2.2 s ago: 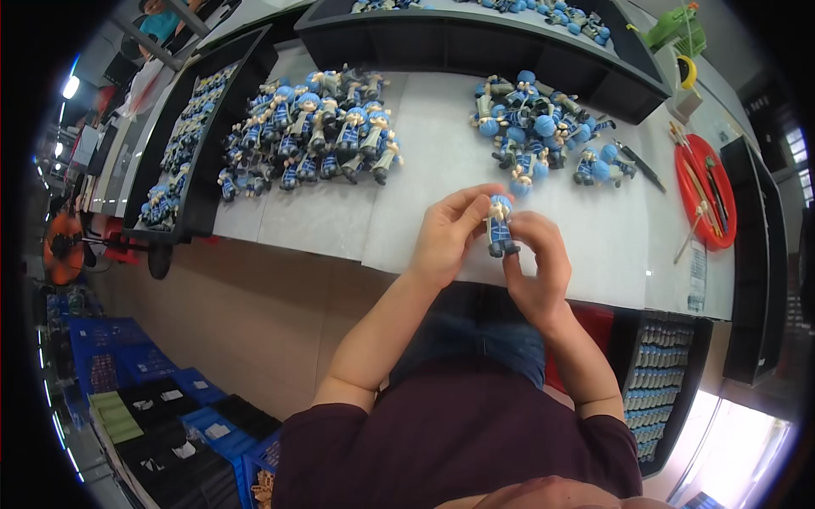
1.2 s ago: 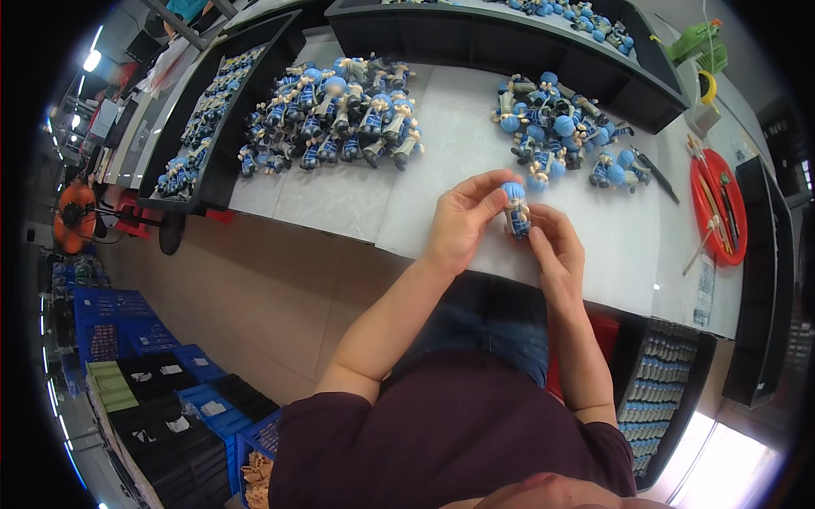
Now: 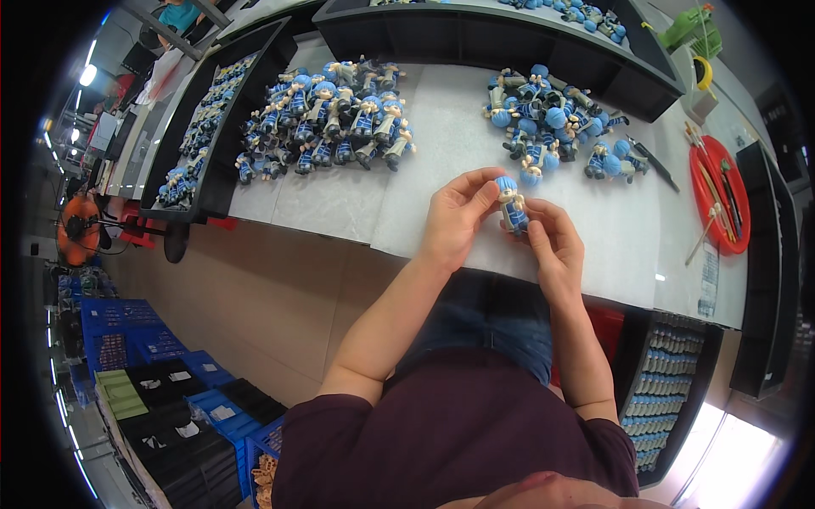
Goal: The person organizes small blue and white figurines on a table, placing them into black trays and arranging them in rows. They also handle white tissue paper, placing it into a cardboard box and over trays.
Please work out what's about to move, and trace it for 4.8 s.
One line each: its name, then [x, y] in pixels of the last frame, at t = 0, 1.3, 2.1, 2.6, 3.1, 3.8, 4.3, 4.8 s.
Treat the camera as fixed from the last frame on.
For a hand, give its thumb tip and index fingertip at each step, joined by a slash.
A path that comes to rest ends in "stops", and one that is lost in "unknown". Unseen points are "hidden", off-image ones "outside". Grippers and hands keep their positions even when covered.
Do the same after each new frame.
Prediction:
blue-haired figurine: [512, 205] [575, 273] [592, 478] [591, 475] hidden hidden hidden hidden
blue-haired figurine: [619, 167] [619, 167] [619, 167] [619, 167] [623, 169] [628, 172] [512, 215] [505, 204]
left hand: [493, 184]/[503, 173] [498, 231]/[509, 205] [471, 182]/[480, 172] [465, 183]/[476, 172] [479, 205]/[487, 192] [517, 233]/[518, 225] [500, 196]/[515, 181] [491, 191]/[502, 168]
right hand: [531, 221]/[526, 201] [553, 276]/[550, 225] [595, 481]/[605, 480] [589, 481]/[593, 477] [634, 462]/[644, 454] [623, 181]/[632, 150] [521, 217]/[525, 175] [514, 231]/[526, 184]

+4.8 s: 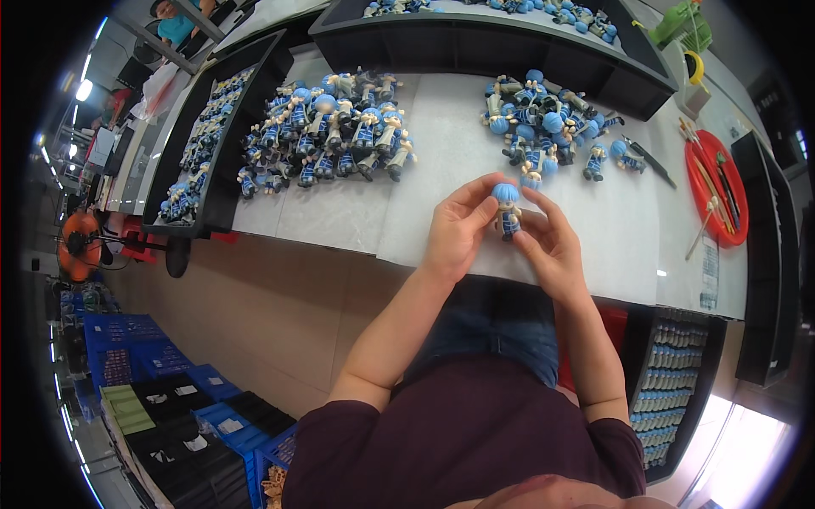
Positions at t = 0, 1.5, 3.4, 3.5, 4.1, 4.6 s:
blue-haired figurine: [507, 210] [508, 206] [672, 404] [669, 425] [602, 477] [599, 475]
left hand: [493, 198]/[502, 175] [490, 192]/[496, 173] [610, 325]/[628, 312] [609, 325]/[626, 316] [632, 270]/[640, 268] [617, 251]/[621, 244]
right hand: [516, 236]/[526, 190] [526, 227]/[526, 192] [655, 400]/[669, 387] [658, 424]/[669, 417] [595, 479]/[598, 478] [611, 495]/[615, 494]

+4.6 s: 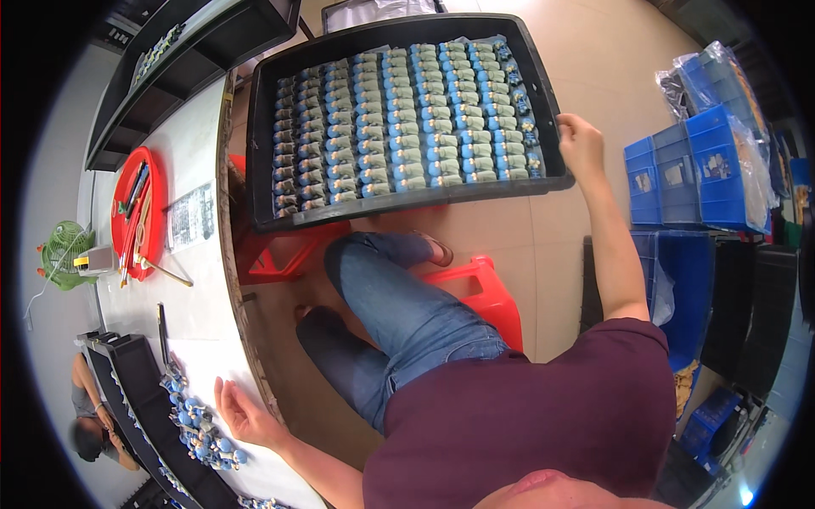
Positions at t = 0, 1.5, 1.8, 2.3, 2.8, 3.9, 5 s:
folded white tissue sheet: hidden hidden hidden hidden hidden [402, 103] outside
left hand: [233, 390]/[227, 381] [595, 180]/[596, 174] [580, 134]/[577, 127] [536, 40]/[533, 36] [549, 17]/[542, 16] [436, 84]/[422, 101] [436, 60]/[415, 66]
right hand: [563, 129]/[561, 119] [641, 358]/[645, 352] [670, 302]/[670, 296] [683, 154]/[680, 150] [656, 57]/[652, 57] outside outside

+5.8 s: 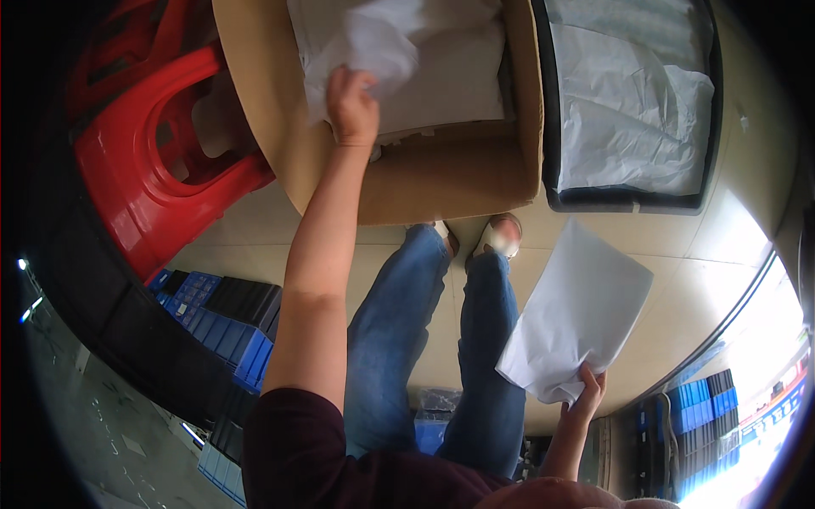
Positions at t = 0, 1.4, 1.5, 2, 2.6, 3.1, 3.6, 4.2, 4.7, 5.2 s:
folded white tissue sheet: [576, 314] [580, 293] [582, 293] [669, 275] [592, 136] [592, 136] [592, 136] [618, 109] [542, 117] [377, 45]
white tissue sheet: [379, 48] [387, 65] [392, 63] [399, 28] outside [432, 7] [411, 46] [433, 48] [423, 52] [416, 84]
left hand: [362, 91]/[367, 81] [454, 122]/[460, 76] [463, 122]/[457, 74] [423, 46]/[418, 42] [390, 17]/[409, 5] [453, 82]/[463, 70] [398, 86]/[392, 50] [442, 66]/[423, 34] [361, 77]/[334, 64] [358, 81]/[342, 74]
right hand: [584, 367]/[593, 351] [590, 359]/[600, 344] [593, 358]/[604, 344] [683, 346]/[698, 325] [682, 162]/[701, 158] [428, 106]/[400, 80] [558, 69]/[573, 42] [606, 131]/[611, 108] [656, 95]/[673, 52] [434, 48]/[414, 36]

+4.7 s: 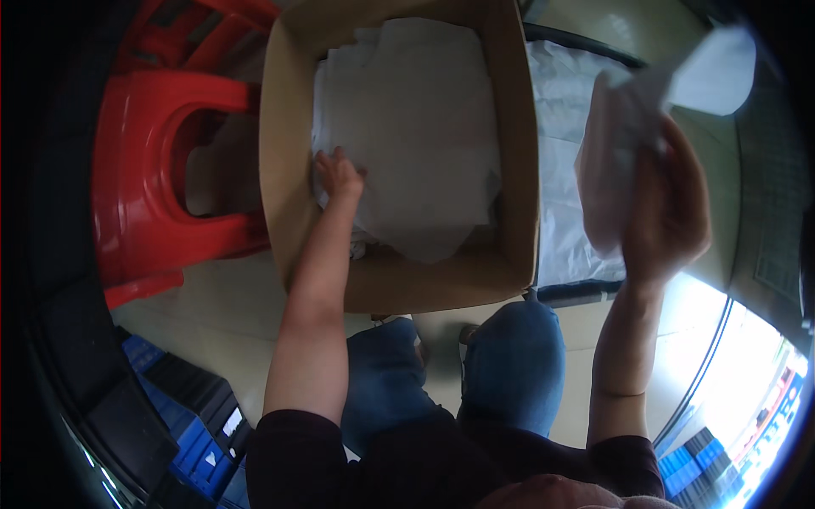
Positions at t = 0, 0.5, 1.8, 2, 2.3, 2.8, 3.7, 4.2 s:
folded white tissue sheet: [630, 134] [426, 119] [361, 78] [398, 95] [407, 86] [373, 127] hidden hidden
white tissue sheet: [414, 159] [398, 190] [291, 279] [320, 298] [331, 294] [325, 336] hidden hidden
left hand: [357, 171]/[335, 152] [356, 172]/[342, 163] [186, 310]/[193, 308] [212, 381]/[220, 372] [225, 381]/[236, 377] [233, 381]/[241, 382] unknown
right hand: [645, 156]/[656, 122] [441, 147]/[426, 133] [403, 127]/[387, 124] [431, 159]/[422, 152] [423, 138]/[426, 116] [418, 121]/[423, 112] unknown

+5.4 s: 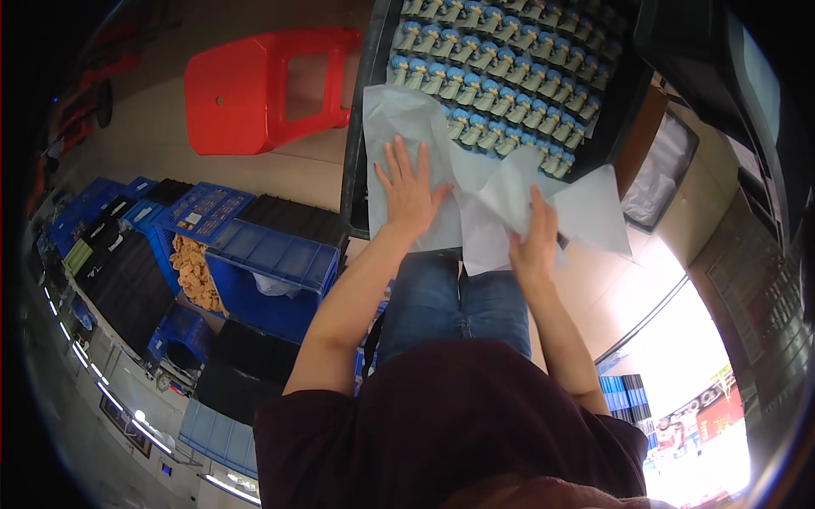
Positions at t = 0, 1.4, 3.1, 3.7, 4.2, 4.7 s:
folded white tissue sheet: [560, 204] [542, 123] [553, 68] [515, 25] [522, 28] [522, 39]
white tissue sheet: [446, 185] [512, 154] stops
left hand: [447, 186]/[420, 144] [367, 72]/[416, 55] [471, 31]/[498, 8] [470, 94]/[485, 64] [491, 2]/outside [489, 3]/outside
right hand: [515, 232]/[532, 188] [476, 192]/[464, 167] [618, 34]/[630, 21] [625, 26]/[642, 13] [564, 47]/[584, 21] [578, 44]/[608, 31]

